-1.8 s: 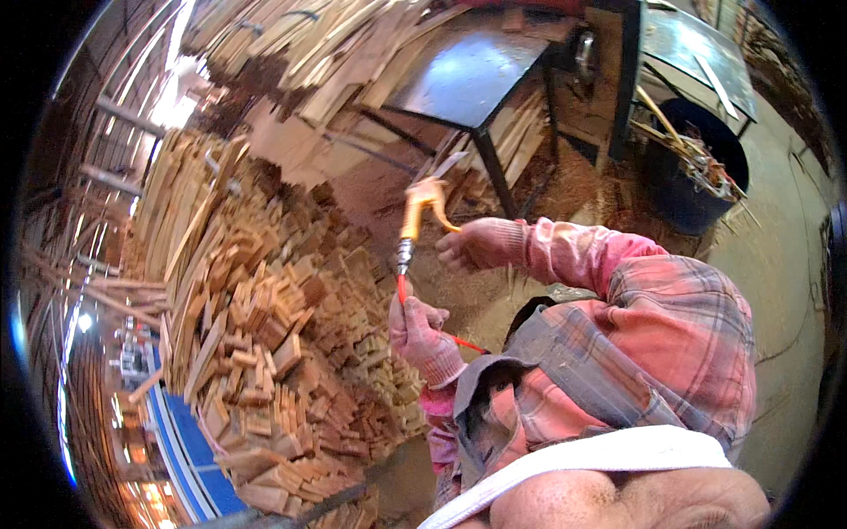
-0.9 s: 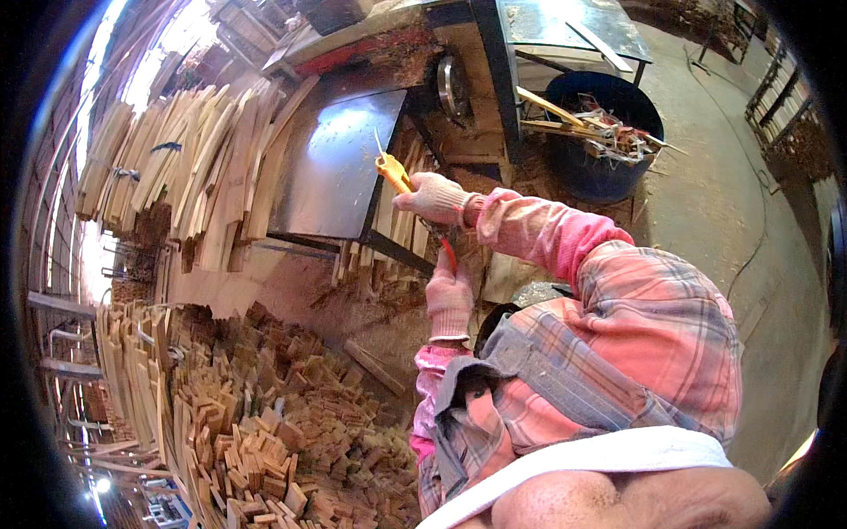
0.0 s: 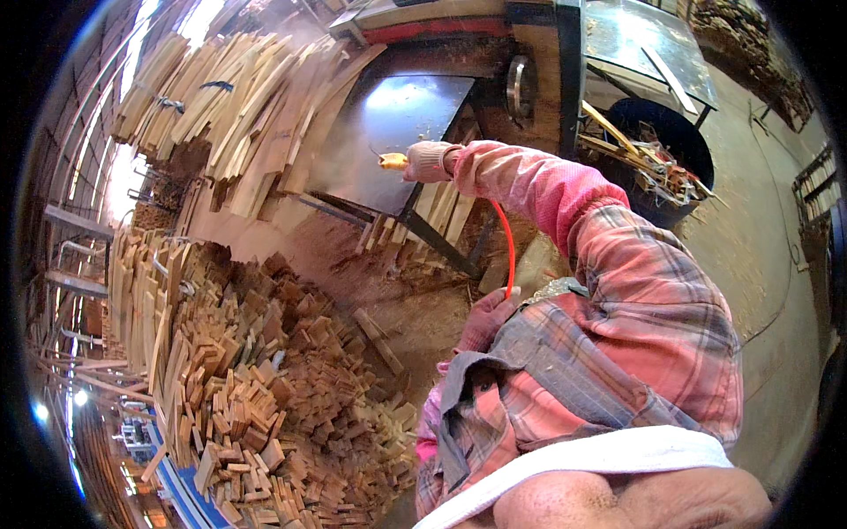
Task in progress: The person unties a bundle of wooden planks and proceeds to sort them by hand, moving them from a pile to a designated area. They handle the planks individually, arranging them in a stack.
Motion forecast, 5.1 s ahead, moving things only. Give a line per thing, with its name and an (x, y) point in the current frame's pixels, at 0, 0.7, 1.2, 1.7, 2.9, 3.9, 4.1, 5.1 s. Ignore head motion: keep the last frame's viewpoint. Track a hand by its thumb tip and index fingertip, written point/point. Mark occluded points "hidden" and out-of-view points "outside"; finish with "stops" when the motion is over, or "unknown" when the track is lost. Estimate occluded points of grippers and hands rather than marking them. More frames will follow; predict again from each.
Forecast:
yellow air blow gun with orange hose: (396, 161) (306, 111) (276, 110) (207, 177) (203, 419) (184, 268) (172, 232) (239, 524)
left hand: (518, 294)/(522, 289) (479, 319)/(473, 310) (476, 320)/(478, 319) (470, 361)/(473, 357) (470, 367)/(471, 365) (464, 376)/(466, 376) (439, 379)/(436, 374) (431, 457)/(417, 456)
right hand: (414, 171)/(425, 167) (318, 125)/(330, 122) (281, 127)/(299, 133) (202, 180)/(232, 183) (213, 401)/(229, 375) (184, 256)/(201, 265) (144, 234)/(159, 242) (244, 510)/(256, 491)

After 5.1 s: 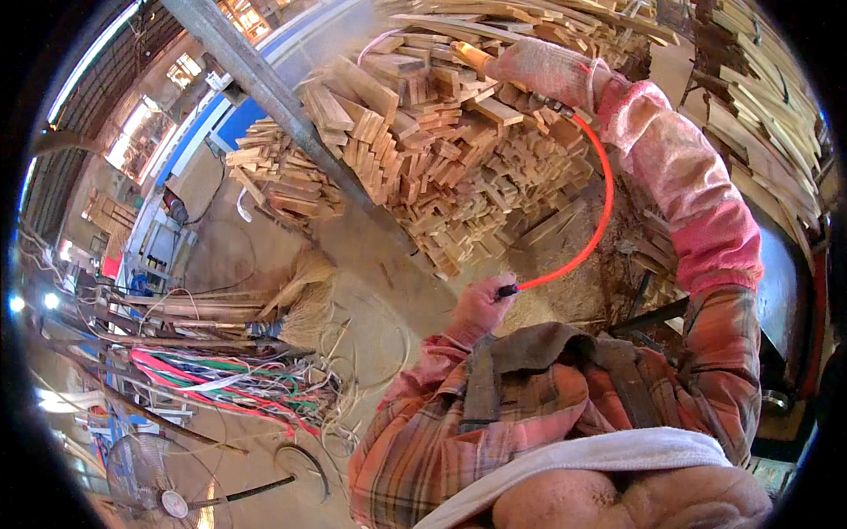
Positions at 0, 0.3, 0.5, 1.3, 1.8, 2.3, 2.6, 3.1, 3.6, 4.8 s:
yellow air blow gun with orange hose: (476, 58) (420, 46) (397, 31) (311, 92) (317, 91) (328, 84) stops
left hand: (512, 298)/(512, 282) (498, 314)/(505, 282) (484, 336)/(504, 296) (313, 134)/(317, 139) (319, 152)/(315, 151) (448, 122)/(442, 106) (603, 167)/(605, 155) (755, 170)/(761, 160) (731, 149)/(735, 148) (786, 173)/(783, 159)
right hand: (481, 69)/(505, 92) (420, 66)/(439, 88) (388, 51)/(401, 69) (336, 120)/(347, 110) (569, 259)/(572, 264) (605, 316)/(608, 318) (680, 271)/(681, 264) (745, 285)/(747, 286) (722, 269)/(730, 274) (763, 271)/(765, 264)

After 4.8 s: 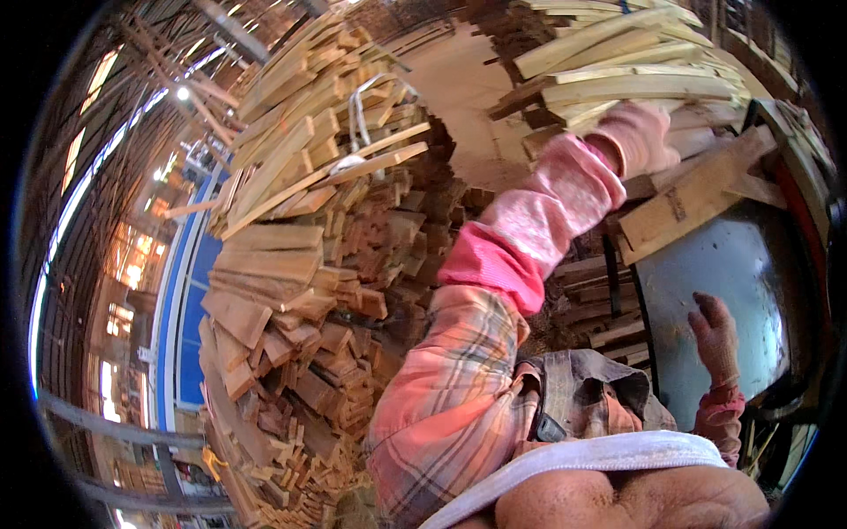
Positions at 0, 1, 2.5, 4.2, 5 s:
pale wooden plank: (322, 172) (328, 161) (366, 116) (635, 57) (636, 32)
long tan wooden plank: (347, 173) (344, 168) (552, 84) (821, 253) (620, 111)
left hand: (670, 160)/(653, 129) (268, 206)/(269, 198) (357, 172)/(363, 157) (582, 96)/(564, 82) (446, 33)/(485, 34)
right hand: (695, 318)/(696, 297) (433, 145)/(431, 134) (737, 67)/(729, 49) (776, 366)/(771, 359) (708, 295)/(703, 299)

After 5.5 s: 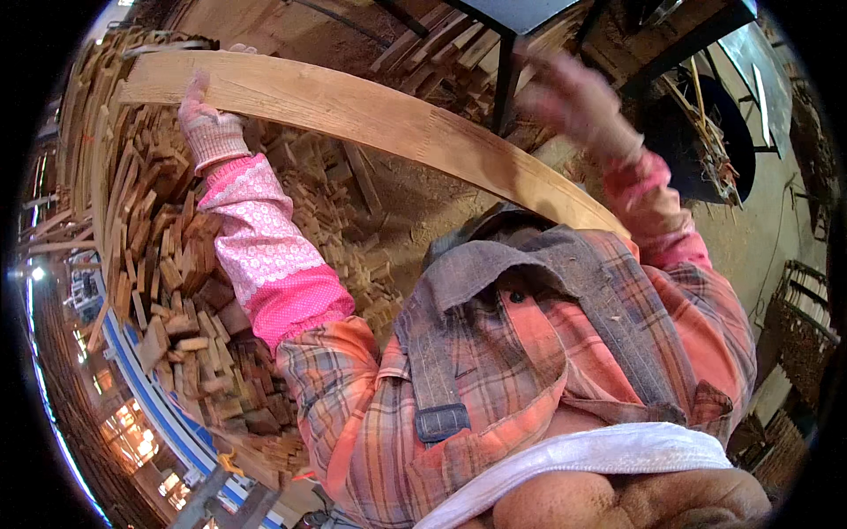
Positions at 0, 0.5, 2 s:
long tan wooden plank: (377, 116) (311, 141) (334, 423)
left hand: (199, 70)/(225, 55) (192, 103)/(193, 110) (339, 416)/(328, 418)
right hand: (533, 97)/(532, 62) (376, 137)/(381, 167) (260, 430)/(268, 429)

